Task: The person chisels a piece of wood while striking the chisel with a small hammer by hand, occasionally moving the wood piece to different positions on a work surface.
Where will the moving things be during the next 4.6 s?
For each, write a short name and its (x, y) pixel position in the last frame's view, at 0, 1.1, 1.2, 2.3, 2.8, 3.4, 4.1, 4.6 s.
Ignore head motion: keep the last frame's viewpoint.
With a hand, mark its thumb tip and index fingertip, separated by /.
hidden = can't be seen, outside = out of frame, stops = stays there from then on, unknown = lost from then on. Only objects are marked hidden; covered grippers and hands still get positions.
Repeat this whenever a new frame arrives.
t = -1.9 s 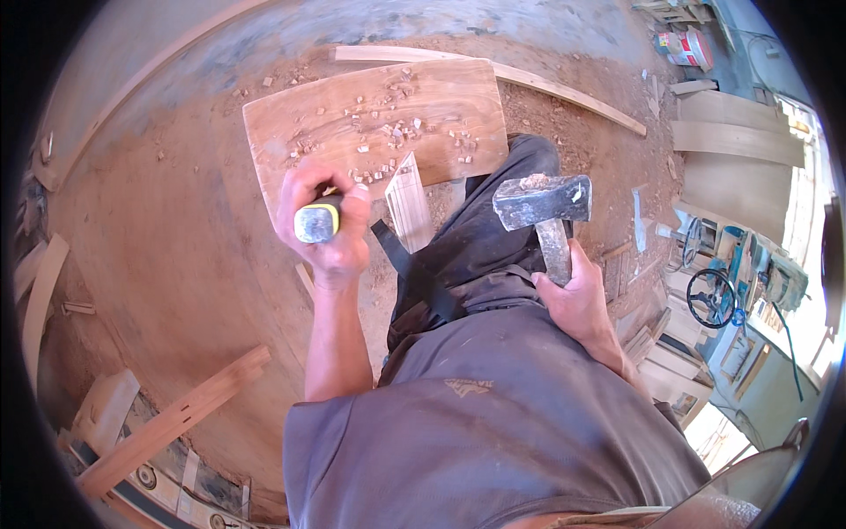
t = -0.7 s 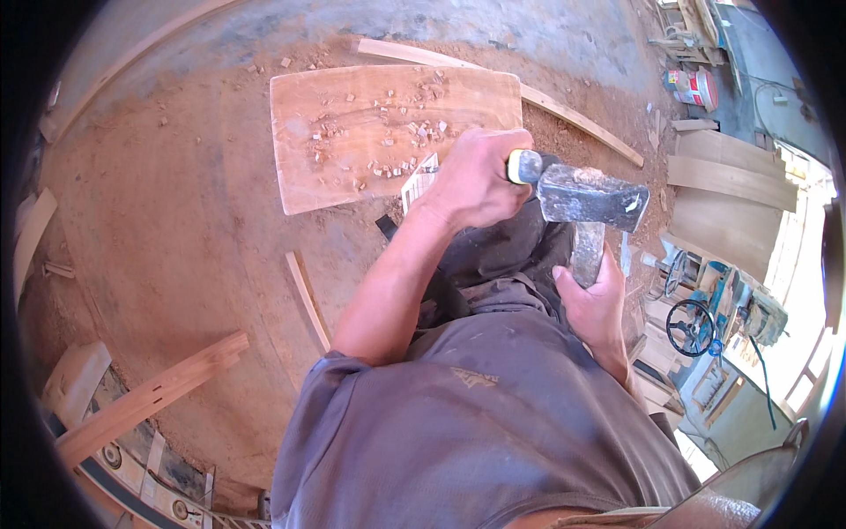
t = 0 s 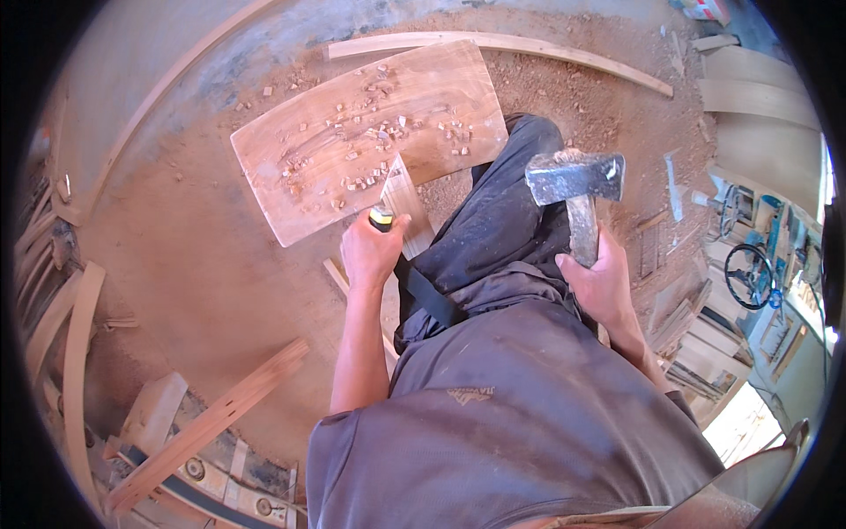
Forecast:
chisel with yellow and black handle: (383, 212) (385, 222) (370, 220) (456, 214) (497, 222) (498, 213) (469, 195) (457, 194)
small hatchet-style hammer with wooden handle: (580, 212) (581, 148) (584, 156) (567, 203) (575, 202) (584, 202) (668, 290) (547, 222)
left hand: (404, 220)/(386, 218) (413, 216)/(374, 209) (390, 206)/(350, 190) (487, 201)/(477, 196) (520, 196)/(508, 200) (513, 187)/(499, 195) (485, 171)/(469, 185) (497, 185)/(472, 180)
right hand: (566, 255)/(572, 233) (583, 190)/(580, 172) (581, 201)/(578, 183) (568, 251)/(572, 227) (569, 254)/(573, 229) (572, 245)/(579, 224) (578, 266)/(577, 254) (555, 254)/(558, 227)

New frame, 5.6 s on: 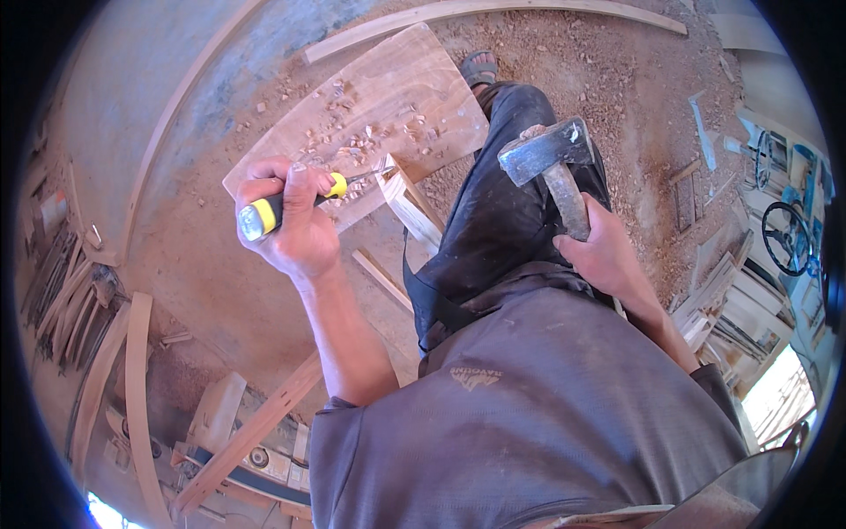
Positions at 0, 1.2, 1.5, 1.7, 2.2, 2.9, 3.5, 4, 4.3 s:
chisel with yellow and black handle: (315, 193) (352, 179) (300, 199) (296, 243) (308, 215) (341, 197) (316, 208) (325, 213) (317, 214)
small hatchet-style hammer with wooden handle: (559, 183) (451, 155) (444, 193) (519, 175) (509, 181) (524, 158) (409, 198) (517, 201) (503, 194)
left hand: (302, 172)/(286, 188) (389, 163)/(382, 163) (335, 164)/(335, 166) (330, 206)/(318, 199) (308, 191)/(306, 185) (377, 178)/(370, 170) (352, 174)/(341, 171) (312, 203)/(305, 206) (340, 192)/(337, 188)
right hand: (561, 238)/(568, 210) (495, 240)/(492, 186) (502, 239)/(500, 206) (536, 239)/(546, 212) (531, 239)/(535, 208) (518, 229)/(522, 185) (486, 240)/(483, 211) (538, 254)/(544, 222) (530, 248)/(535, 213)

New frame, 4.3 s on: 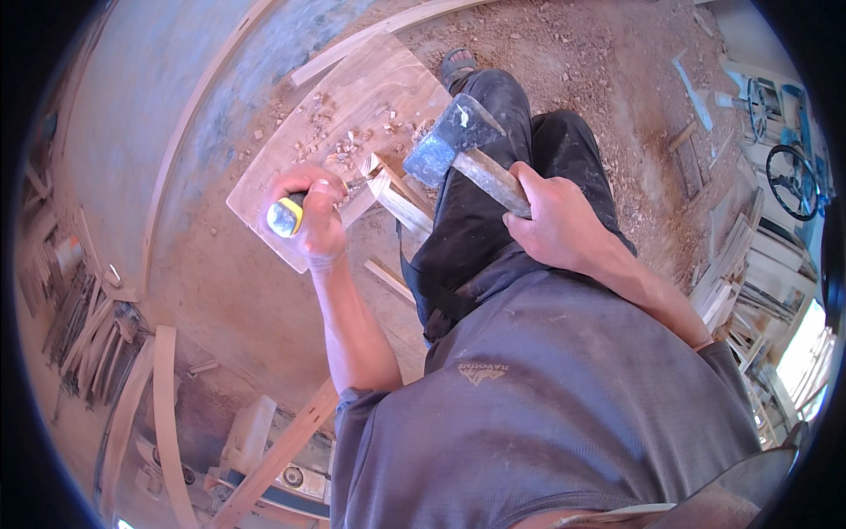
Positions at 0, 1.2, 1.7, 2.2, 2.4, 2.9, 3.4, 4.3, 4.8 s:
chisel with yellow and black handle: (301, 206) (350, 130) (488, 81) (445, 119) (447, 112) stops
small hatchet-style hammer with wooden handle: (478, 168) (489, 139) (615, 136) (590, 140) (608, 117) (612, 72) (618, 73) (613, 46) (626, 56)
left hand: (320, 184)/(317, 181) (373, 113)/(366, 112) (533, 57)/(525, 57) (483, 89)/(478, 88) (484, 72)/(480, 75) stops
right hand: (514, 216)/(514, 182) (514, 189)/(517, 151) (595, 185)/(603, 167) (576, 188)/(581, 164) (583, 161)/(593, 149) (581, 111)/(596, 104) (589, 109)/(602, 103) (581, 67)/(594, 64) (595, 80)/(607, 77)

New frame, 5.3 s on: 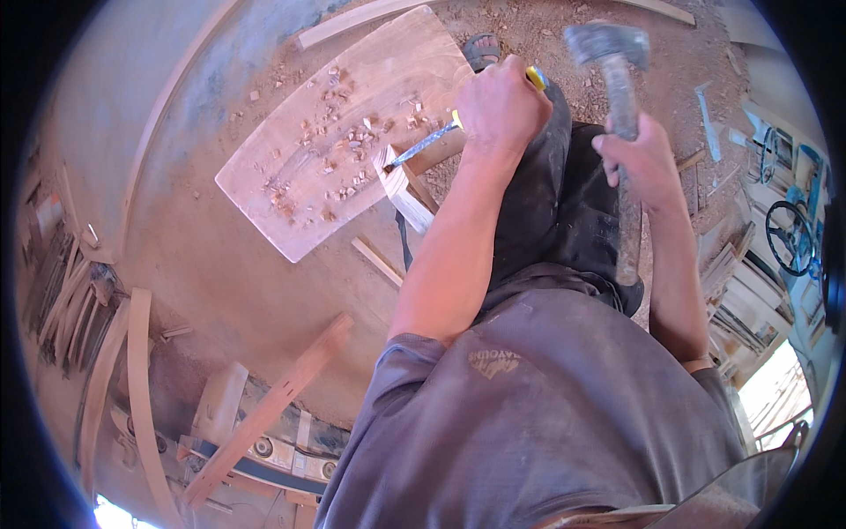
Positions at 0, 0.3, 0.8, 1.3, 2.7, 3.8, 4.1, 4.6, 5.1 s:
chisel with yellow and black handle: (478, 111) (487, 116) (476, 114) (472, 105) (259, 181) (348, 192) (283, 180) (314, 185) (358, 202)
small hatchet-style hammer with wooden handle: (621, 101) (660, 100) (605, 104) (624, 96) (604, 172) (472, 210) (532, 196) (526, 193) (548, 204)
left hand: (525, 85)/(518, 83) (536, 91)/(531, 89) (524, 81)/(520, 81) (521, 80)/(512, 77) (220, 132)/(219, 148) (373, 153)/(369, 166) (282, 116)/(274, 130) (327, 168)/(291, 155) (410, 177)/(380, 186)
right hand: (598, 138)/(609, 128) (628, 124)/(639, 117) (593, 151)/(602, 140) (600, 122)/(606, 118) (584, 209)/(595, 198) (522, 254)/(527, 222) (548, 252)/(556, 221) (543, 250)/(549, 217) (550, 263)/(563, 227)

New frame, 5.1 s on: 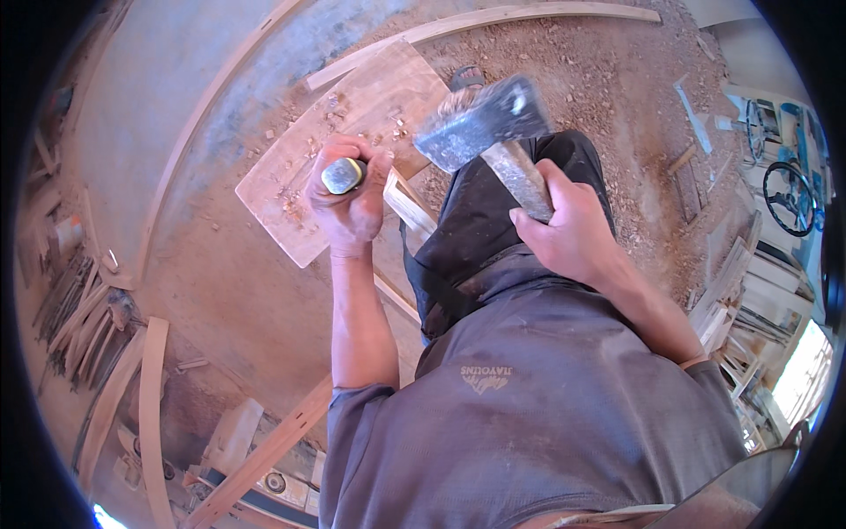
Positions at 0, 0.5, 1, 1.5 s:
chisel with yellow and black handle: (348, 175) (342, 185) (337, 195) (319, 194)
small hatchet-style hammer with wooden handle: (506, 161) (403, 182) (477, 159) (477, 165)
left hand: (389, 154)/(364, 159) (375, 169)/(359, 155) (352, 162)/(339, 172) (321, 174)/(304, 180)
right hand: (519, 214)/(525, 181) (470, 215)/(468, 191) (509, 208)/(514, 183) (507, 211)/(510, 182)

